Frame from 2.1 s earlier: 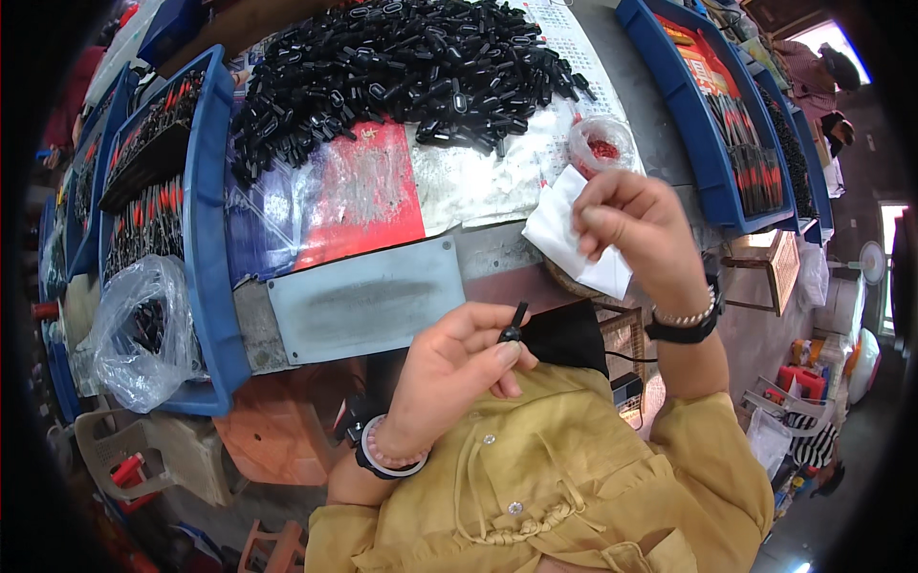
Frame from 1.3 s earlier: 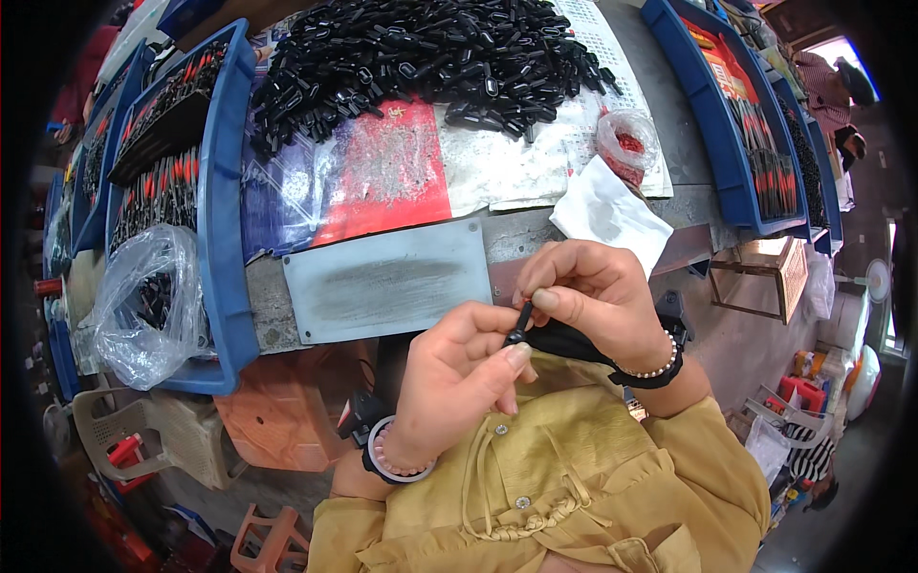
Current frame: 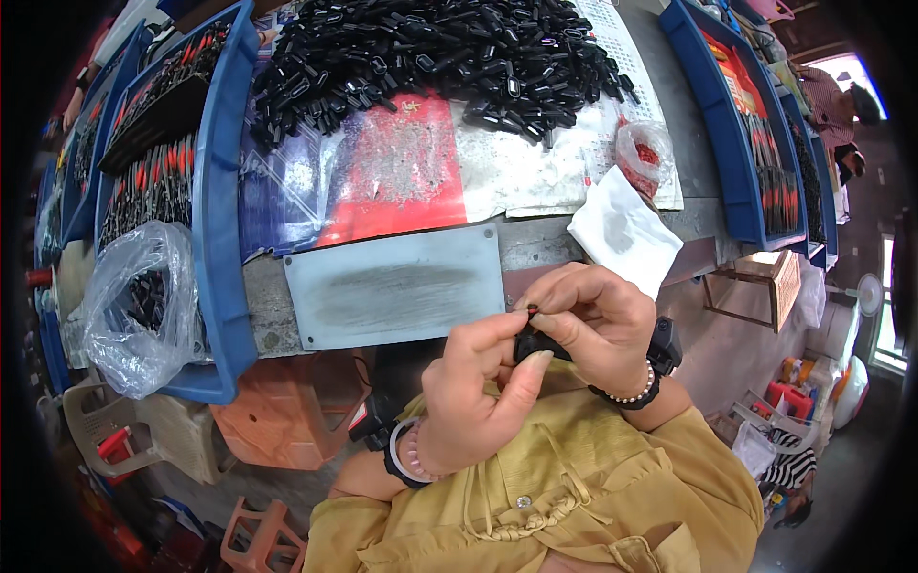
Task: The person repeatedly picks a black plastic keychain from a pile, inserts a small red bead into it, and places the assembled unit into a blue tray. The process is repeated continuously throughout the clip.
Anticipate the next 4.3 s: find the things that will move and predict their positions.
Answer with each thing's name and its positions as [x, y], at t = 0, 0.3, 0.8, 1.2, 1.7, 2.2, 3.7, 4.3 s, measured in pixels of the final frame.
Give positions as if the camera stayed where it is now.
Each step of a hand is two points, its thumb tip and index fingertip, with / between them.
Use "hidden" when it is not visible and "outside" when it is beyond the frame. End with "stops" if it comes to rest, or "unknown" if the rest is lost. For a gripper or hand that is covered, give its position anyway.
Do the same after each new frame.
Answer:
black plastic keychain piece: [526, 335] [520, 330] [521, 322] [530, 329] [516, 329] [485, 316] hidden hidden
small red bead: [531, 312] [522, 310] [522, 318] [530, 331] hidden hidden hidden hidden
left hand: [541, 359]/[511, 317] [527, 352]/[498, 314] [524, 351]/[501, 306] [530, 355]/[505, 323] [509, 341]/[495, 303] [521, 329]/[493, 287] [468, 127]/[462, 105] [482, 178]/[478, 158]
right hand: [541, 323]/[545, 303] [527, 325]/[534, 301] [541, 318]/[539, 302] [550, 340]/[543, 328] [557, 327]/[544, 318] [525, 318]/[505, 302] [644, 154]/[641, 147] [649, 143]/[655, 142]

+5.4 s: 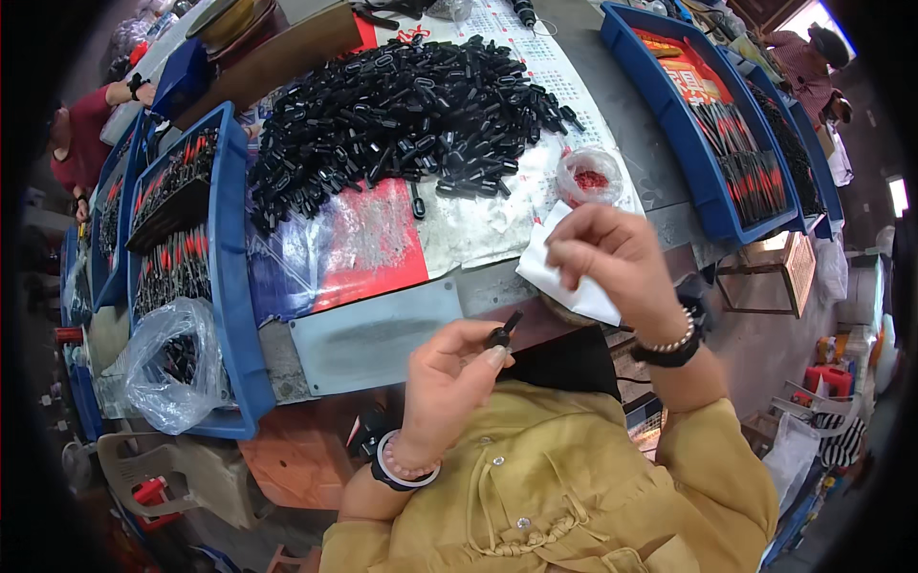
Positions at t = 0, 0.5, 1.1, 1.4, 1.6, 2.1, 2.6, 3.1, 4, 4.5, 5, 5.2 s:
black plastic keychain piece: [502, 334] [486, 335] [491, 365] [496, 362] [500, 364] [492, 366] [485, 370] hidden hidden hidden hidden hidden
black plastic keychain piece: [417, 205] [417, 205] [417, 205] [417, 205] [417, 205] [417, 205] [417, 205] [417, 205] [412, 198] [404, 247] [461, 328] [465, 331]
small red bead: hidden hidden hidden hidden [500, 347] [492, 357] [485, 371] hidden hidden hidden hidden hidden
left hand: [492, 349]/[503, 333] [484, 347]/[491, 337] [493, 382]/[480, 340] [504, 383]/[485, 334] [509, 385]/[487, 343] [495, 391]/[474, 364] [482, 394]/[459, 368] [475, 358]/[481, 334] [421, 205]/[393, 208] [416, 261]/[414, 252] [466, 344]/[468, 326] [469, 347]/[473, 329]
right hand: [569, 232]/[562, 231] [509, 303]/[501, 303] [501, 346]/[496, 338] [502, 353]/[501, 340] [504, 356]/[510, 344] [503, 372]/[505, 358] [500, 376]/[498, 366] [484, 360]/[475, 350] [586, 190]/[586, 190] [589, 182]/[590, 182] [593, 177]/[595, 173] [592, 175]/[592, 167]

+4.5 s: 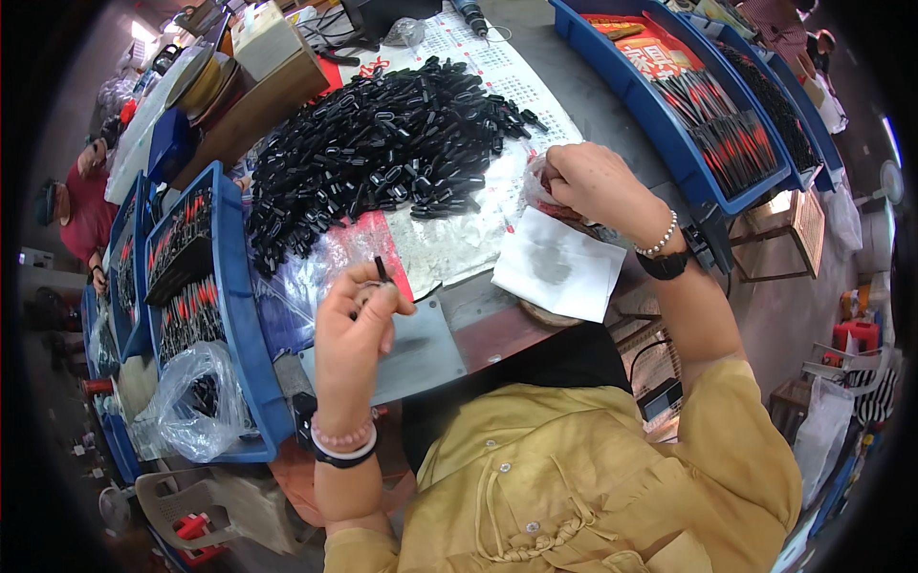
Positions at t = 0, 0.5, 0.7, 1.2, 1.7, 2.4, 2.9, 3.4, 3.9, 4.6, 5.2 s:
black plastic keychain piece: [383, 275] [447, 342] [451, 344] [457, 346] [478, 361] [481, 383] [476, 380] [473, 378] [463, 376] hidden hidden
small red bead: hidden hidden hidden hidden hidden [476, 366] [467, 368] [467, 372] [458, 380] hidden hidden
left hand: [393, 287]/[394, 278] [450, 357]/[453, 340] [453, 359]/[458, 342] [456, 361]/[463, 344] [481, 379]/[476, 363] [489, 397]/[476, 382] [486, 397]/[461, 368] [478, 397]/[454, 377] [465, 395]/[444, 383] [454, 351]/[458, 332] [423, 225]/[408, 213]
right hand: [559, 181]/[561, 180] [561, 176]/[564, 171] [559, 174]/[559, 166] [561, 169]/[558, 162] [472, 327]/[465, 329] [487, 365]/[476, 360] [479, 378]/[472, 363] [475, 383]/[478, 372] [473, 387]/[468, 377] [486, 332]/[472, 324] [543, 358]/[534, 353]

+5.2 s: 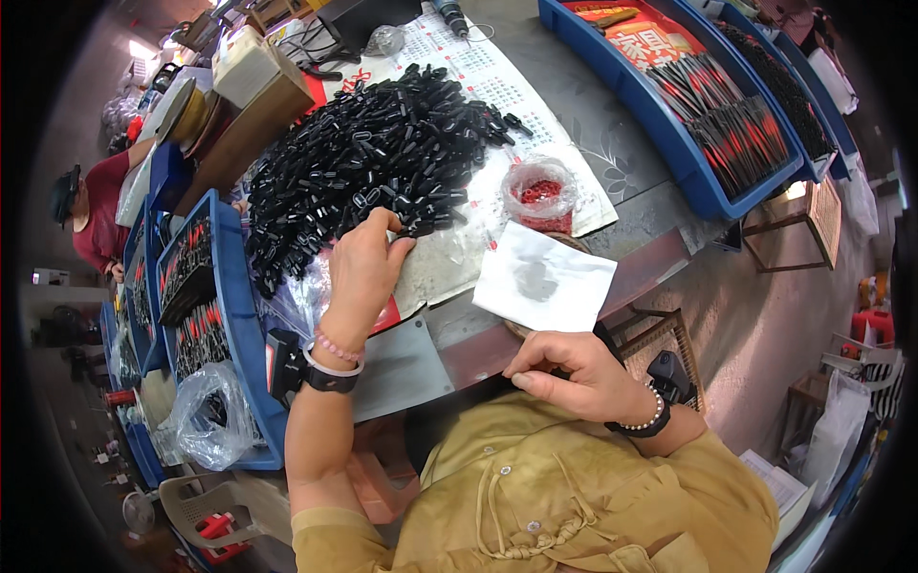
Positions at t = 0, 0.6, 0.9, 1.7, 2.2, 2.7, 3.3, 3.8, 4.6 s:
black plastic keychain piece: hidden [408, 332] [421, 357] [439, 366] [456, 381] [460, 390] [449, 383] [466, 389] [458, 384]
left hand: [410, 242]/[394, 231] [407, 350]/[398, 334] [426, 378]/[428, 339] [442, 382]/[452, 354] [445, 387]/[463, 360] [457, 406]/[458, 392] [449, 393]/[442, 383] [471, 402]/[456, 359] [462, 400]/[447, 375]
right hand: [523, 380]/[515, 374] [544, 197]/[542, 190] [542, 190]/[546, 184] [549, 173]/[551, 166] [515, 228]/[517, 229] [444, 353]/[446, 351] [462, 370]/[456, 359] [473, 376]/[468, 368] [456, 385]/[460, 368]

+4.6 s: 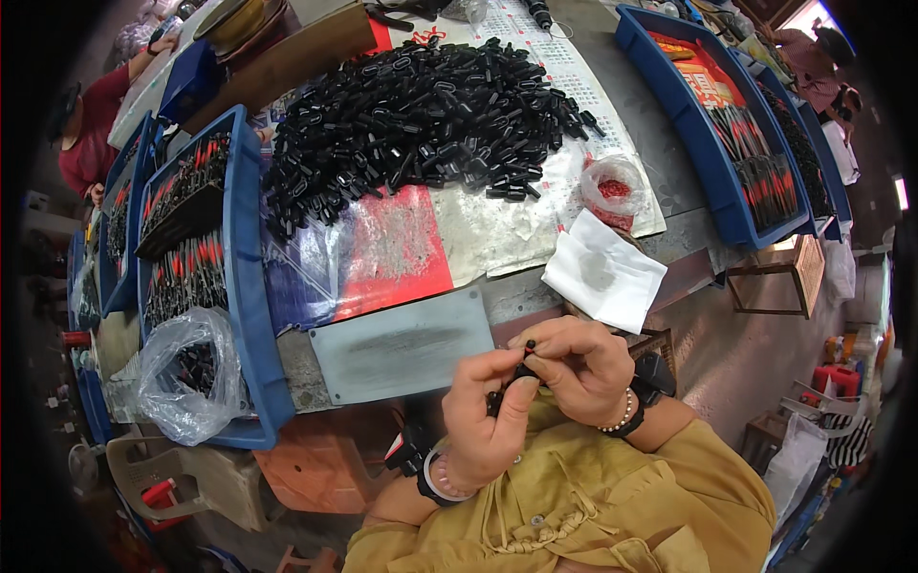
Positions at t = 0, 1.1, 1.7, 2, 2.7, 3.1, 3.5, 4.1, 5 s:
black plastic keychain piece: [526, 362] [509, 359] [493, 388] [482, 381] [460, 382] [446, 385] [453, 370] hidden hidden
black plastic keychain piece: hidden hidden hidden hidden hidden hidden hidden [494, 228] [522, 338]
small red bead: [528, 351] [509, 361] hidden hidden hidden hidden hidden hidden hidden
left hand: [527, 380]/[510, 352] [501, 375]/[492, 353] [478, 357]/[506, 352] [457, 341]/[492, 352] [424, 314]/[457, 355] [422, 314]/[444, 358] [426, 309]/[453, 339] [522, 230]/[512, 209] [493, 332]/[514, 321]
right hand: [526, 363]/[537, 344] [537, 388]/[527, 357] [587, 344]/[594, 322] [580, 337]/[587, 314] [581, 343]/[589, 317] [581, 342]/[596, 311] [581, 342]/[593, 311] [762, 273]/[758, 283] [545, 382]/[547, 357]

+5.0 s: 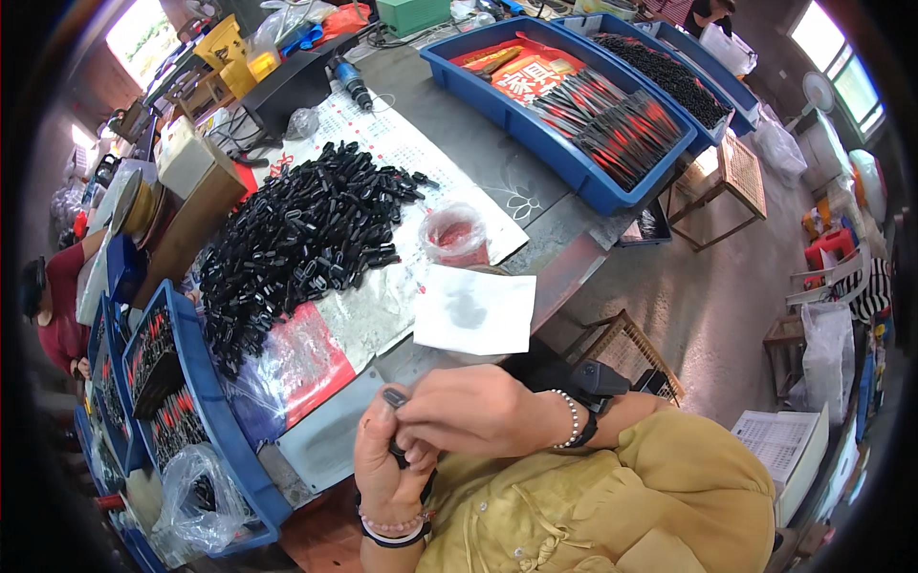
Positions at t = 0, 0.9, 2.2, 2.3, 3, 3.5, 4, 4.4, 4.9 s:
black plastic keychain piece: [394, 400] [417, 433] [428, 429] [429, 428] [434, 430] [435, 431] [425, 441] [417, 453] [418, 448]
left hand: [378, 401]/[398, 386] [407, 441]/[422, 430] [426, 442]/[436, 423] [426, 441]/[436, 422] [435, 448]/[438, 429] [440, 448]/[439, 433] [428, 456]/[427, 438] [426, 466]/[416, 444] [434, 463]/[408, 438]
right hand: [417, 430]/[403, 411] [453, 247]/[457, 234] [448, 274]/[448, 272] [444, 298]/[443, 295] [421, 399]/[427, 399] [430, 411]/[428, 409] [427, 429]/[419, 423] [419, 444]/[410, 437] [422, 444]/[419, 437]

